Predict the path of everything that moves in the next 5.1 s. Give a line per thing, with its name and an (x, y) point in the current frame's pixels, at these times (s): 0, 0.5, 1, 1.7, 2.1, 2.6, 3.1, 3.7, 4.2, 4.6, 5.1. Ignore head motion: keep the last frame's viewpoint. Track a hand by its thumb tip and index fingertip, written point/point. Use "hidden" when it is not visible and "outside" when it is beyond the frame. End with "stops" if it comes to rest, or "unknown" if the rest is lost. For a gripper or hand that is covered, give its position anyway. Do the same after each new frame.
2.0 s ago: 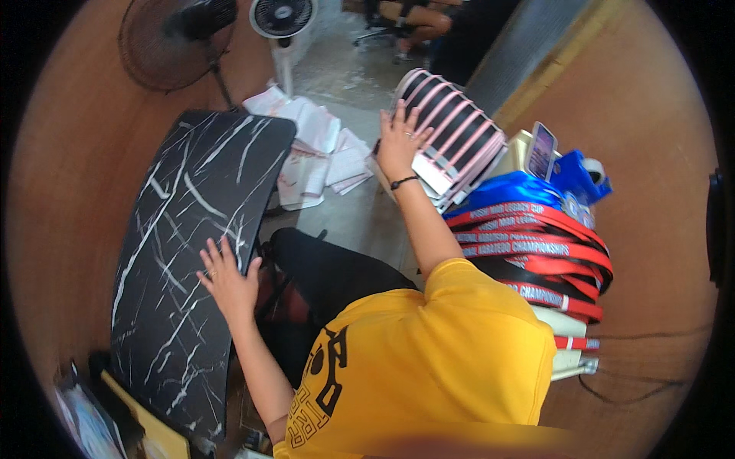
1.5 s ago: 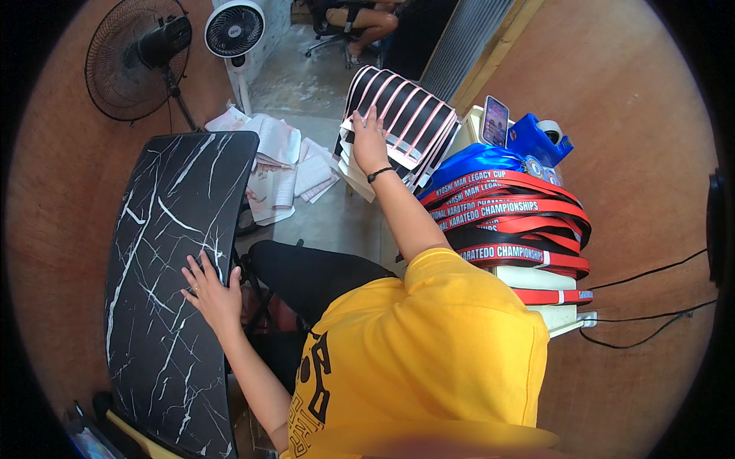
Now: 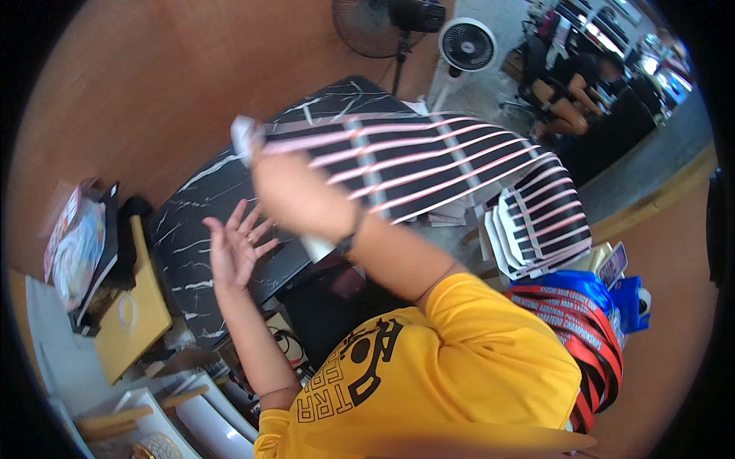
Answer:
paper sheet with black lanyard strips: (431, 161) (335, 202) (296, 218) (288, 221) (289, 220) (290, 219) (290, 219) (292, 218) (289, 221) stops
left hand: (210, 217)/(249, 202) (210, 265)/(208, 258) (201, 302)/(191, 293) (192, 291)/(186, 284) (192, 281)/(183, 267) (195, 282)/(184, 263) (187, 275)/(175, 267) (213, 297)/(181, 288) (213, 292)/(179, 278) (214, 291)/(177, 276) (211, 299)/(173, 283)
right hand: (273, 185)/(270, 142) (253, 273)/(244, 262) (294, 177)/(290, 158) (204, 282)/(199, 272) (203, 283)/(199, 274) (202, 286)/(205, 278) (200, 281)/(200, 276) (205, 277)/(203, 273) (207, 261)/(203, 259) (208, 257)/(203, 253) (201, 255)/(200, 244)

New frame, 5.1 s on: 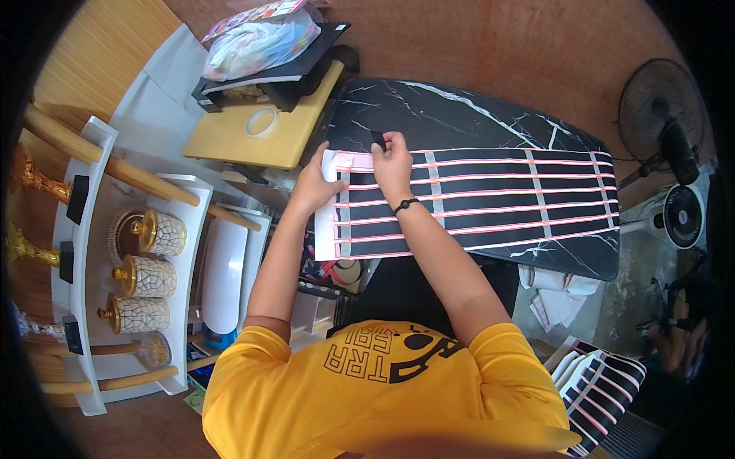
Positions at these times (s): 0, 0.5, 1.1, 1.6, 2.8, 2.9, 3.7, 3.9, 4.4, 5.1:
gray tape strip with red marks: (345, 210) (345, 210) (344, 212) (343, 214) (330, 214) (331, 219) (323, 249) (310, 264) (314, 278) (321, 260)
left hand: (347, 185)/(327, 141) (341, 174)/(336, 165) (338, 171)/(335, 167) (334, 202)/(332, 195) (307, 229)/(302, 225) (311, 237)/(306, 234) (303, 276)/(298, 274) (286, 287)/(282, 286) (284, 318)/(284, 311) (296, 281)/(299, 278)
right hand: (375, 146)/(382, 138) (371, 167)/(365, 166) (357, 179)/(359, 173) (357, 173)/(361, 169) (354, 199)/(358, 198) (354, 196)/(358, 195) (357, 198)/(361, 197) (358, 191)/(360, 190) (360, 206)/(363, 203) (443, 147)/(446, 139)

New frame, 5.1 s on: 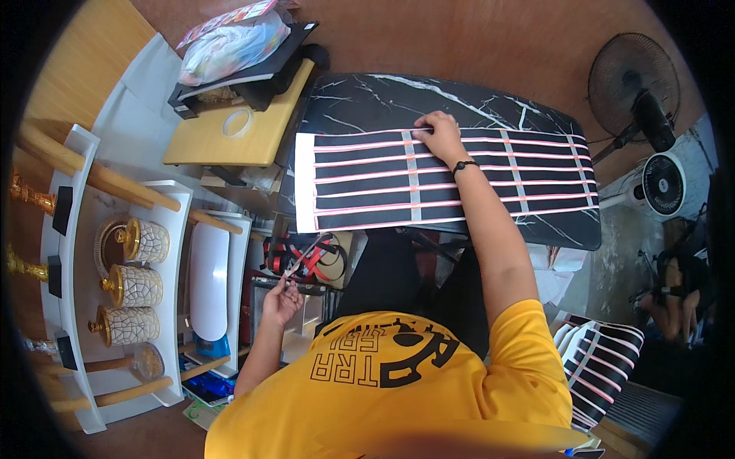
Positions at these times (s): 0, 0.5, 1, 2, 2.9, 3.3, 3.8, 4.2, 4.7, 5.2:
black and red lanyard strap: (462, 132) (462, 132) (458, 132) (457, 132) (454, 136) (453, 133) (454, 128) (445, 126) stops
left hand: (281, 280)/(283, 277) (284, 168)/(272, 153) (396, 130)/(400, 121) (404, 132)/(400, 112) (381, 144)/(381, 135) (385, 111)/(387, 111) (379, 112)/(378, 103) (389, 136)/(391, 133) (381, 153)/(381, 152) (371, 176)/(369, 175)
right hand: (415, 134)/(417, 126) (407, 139)/(412, 132) (406, 141)/(413, 132) (406, 140)/(412, 135) (394, 146)/(399, 129) unknown

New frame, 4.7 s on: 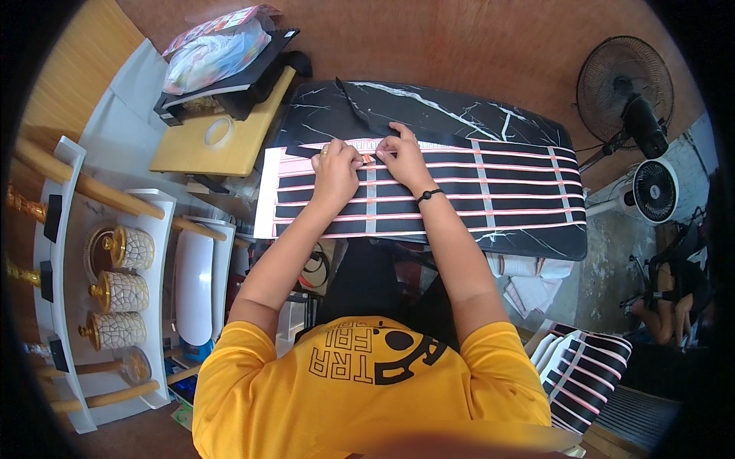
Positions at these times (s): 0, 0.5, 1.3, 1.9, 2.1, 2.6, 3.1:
gray tape strip with red marks: (371, 189) (373, 189) (346, 189) (334, 211) (337, 231) (324, 247) (336, 266)
left hand: (357, 163)/(357, 162) (346, 187)/(343, 186) (321, 203)/(317, 203) (307, 228)/(302, 228) (314, 261)/(309, 261) (294, 272)/(288, 274) (318, 327)/(318, 302)
right hand: (381, 154)/(382, 148) (381, 149)/(380, 143) (371, 170)/(373, 168) (372, 189)/(374, 186) (373, 184)/(375, 181) (372, 204)/(378, 202) (367, 195)/(375, 188)

